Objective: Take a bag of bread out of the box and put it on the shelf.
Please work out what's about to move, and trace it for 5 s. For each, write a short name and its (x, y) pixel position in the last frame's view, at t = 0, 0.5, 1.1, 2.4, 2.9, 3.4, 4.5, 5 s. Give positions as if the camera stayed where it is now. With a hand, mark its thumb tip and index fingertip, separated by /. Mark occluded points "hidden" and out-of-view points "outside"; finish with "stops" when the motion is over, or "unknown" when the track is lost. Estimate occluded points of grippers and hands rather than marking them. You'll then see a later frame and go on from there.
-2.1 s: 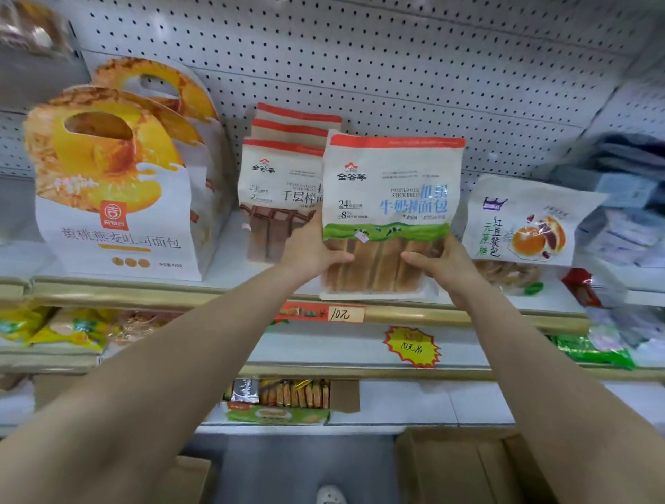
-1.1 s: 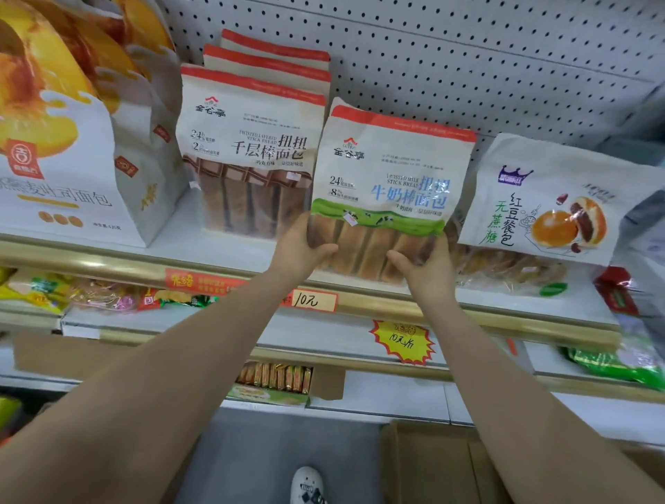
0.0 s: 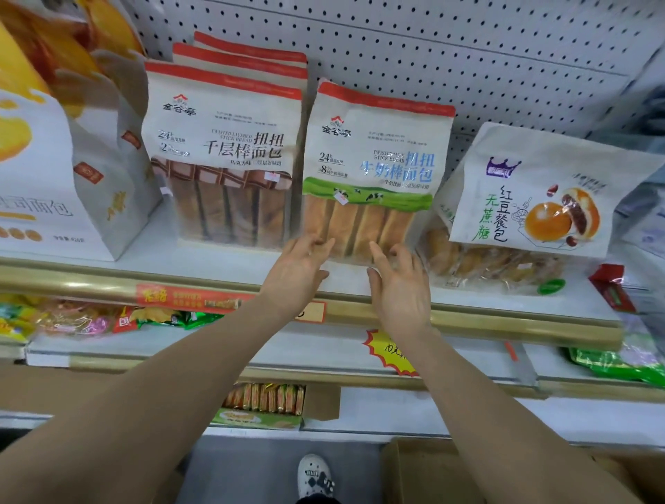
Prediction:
white and green milk bread stick bag: (371, 177) (368, 162) (369, 178) stops
left hand: (321, 273)/(328, 240) (328, 244)/(329, 213) (263, 290)/(266, 263) outside outside outside outside outside
right hand: (375, 271)/(378, 246) (365, 242)/(373, 223) (310, 284)/(312, 251) outside outside (10, 494)/outside (52, 487)/(32, 482) (58, 495)/(53, 477)

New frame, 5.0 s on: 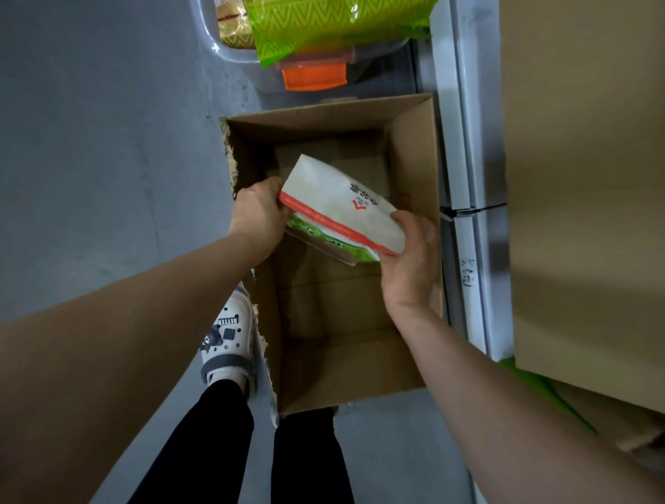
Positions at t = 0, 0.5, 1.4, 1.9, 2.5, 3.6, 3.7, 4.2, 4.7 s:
white and green milk bread stick bag: (338, 213) (348, 217) (259, 182) (259, 166) hidden hidden hidden hidden hidden
left hand: (293, 195)/(286, 190) (299, 173)/(286, 185) (189, 173)/(195, 184) (132, 104)/(153, 113) unknown
right hand: (371, 244)/(391, 216) (402, 206)/(422, 207) (317, 166)/(324, 158) (379, 102)/(388, 133) unknown

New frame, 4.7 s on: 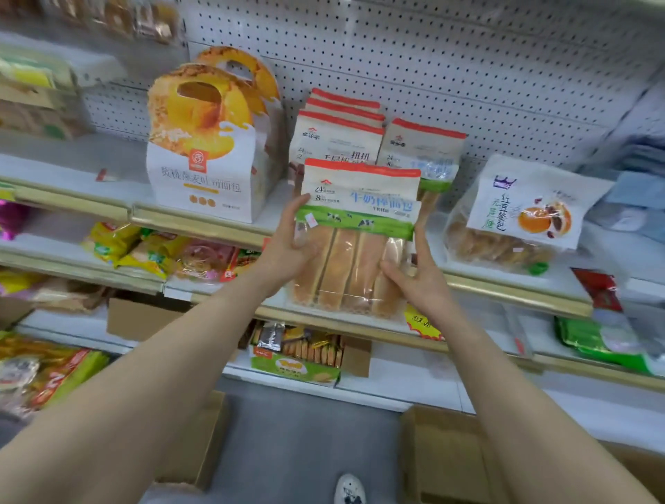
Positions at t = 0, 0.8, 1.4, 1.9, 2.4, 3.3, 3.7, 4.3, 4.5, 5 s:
white and green milk bread stick bag: (353, 237) (430, 196) (420, 199) (421, 194) (423, 193) (418, 177) (423, 179) (393, 191) hidden hidden
left hand: (316, 244)/(311, 198) (382, 219)/(388, 182) (367, 241)/(392, 205) (362, 242)/(392, 204) (371, 233)/(407, 207) (374, 214)/(404, 194) (356, 229)/(388, 199) (210, 281)/(209, 251) (122, 307)/(108, 280) outside
right hand: (382, 257)/(419, 218) (432, 227)/(467, 192) (425, 255)/(457, 211) (428, 253)/(446, 210) (432, 244)/(415, 215) (426, 235)/(411, 207) (417, 245)/(404, 215) (258, 262)/(236, 240) (193, 283)/(162, 267) outside

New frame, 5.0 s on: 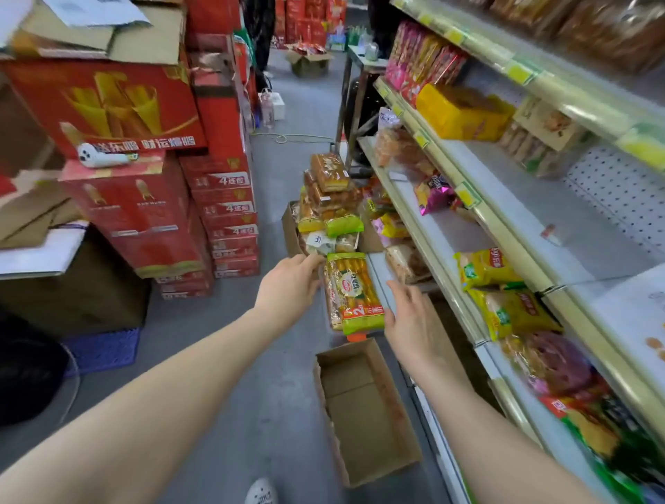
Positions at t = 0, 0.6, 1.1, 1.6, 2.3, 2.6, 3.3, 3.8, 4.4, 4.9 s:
yellow soft bread bag with green ends: (352, 291) (352, 291) (352, 291) (348, 287) (347, 303) (345, 312) (349, 312) (342, 311) (364, 265) (382, 220)
left hand: (317, 278)/(322, 258) (318, 213)/(320, 206) (335, 222)/(339, 214) (335, 268)/(333, 263) (344, 280)/(336, 284) (347, 278)/(344, 274) (325, 292)/(308, 281) (321, 278)/(315, 278) (333, 224)/(328, 220) (338, 174)/(333, 166)
right hand: (389, 310)/(391, 281) (369, 250)/(376, 238) (374, 239)/(380, 232) (362, 268)/(370, 265) (359, 280)/(370, 289) (359, 296)/(360, 305) (371, 293)/(396, 293) (370, 290)/(376, 304) (388, 263)/(395, 262) (405, 216)/(438, 237)

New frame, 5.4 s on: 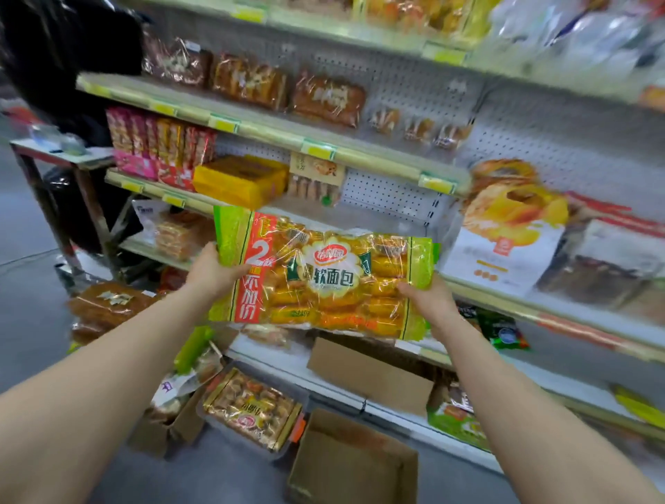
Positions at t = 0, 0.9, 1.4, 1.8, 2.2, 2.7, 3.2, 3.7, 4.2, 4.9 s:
yellow soft bread bag with green ends: (327, 274) (639, 114) outside outside outside (624, 14) (622, 17) (613, 19) (617, 18) (632, 22)
left hand: (252, 266)/(227, 251) (521, 93)/(485, 80) outside outside outside (525, 43)/outside (537, 39)/(564, 9) (566, 60)/(566, 53) (571, 61)/(567, 53) (571, 56)/(579, 39)
right hand: (395, 279)/(419, 268) outside outside outside outside outside (628, 63)/(617, 61) (621, 68)/(605, 57) (632, 66)/(613, 59) (611, 64)/(602, 49)

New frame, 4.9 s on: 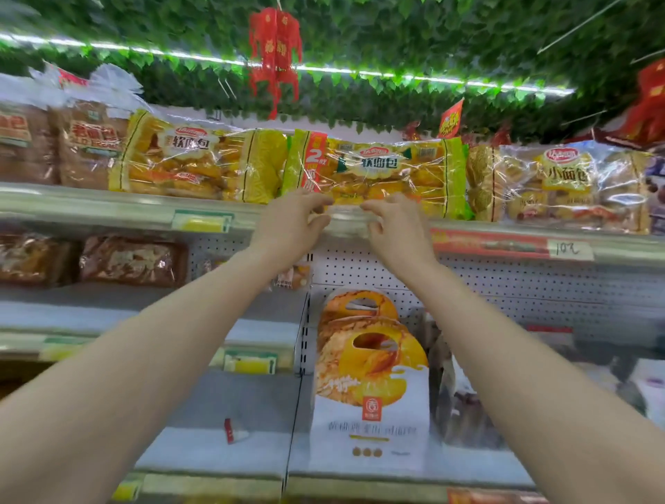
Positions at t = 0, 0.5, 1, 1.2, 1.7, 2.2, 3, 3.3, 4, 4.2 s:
left hand: (328, 213)/(333, 195) (206, 388)/(213, 371) outside outside outside outside outside outside outside outside
right hand: (374, 217)/(362, 202) (279, 378)/(266, 356) outside outside outside outside outside outside outside outside

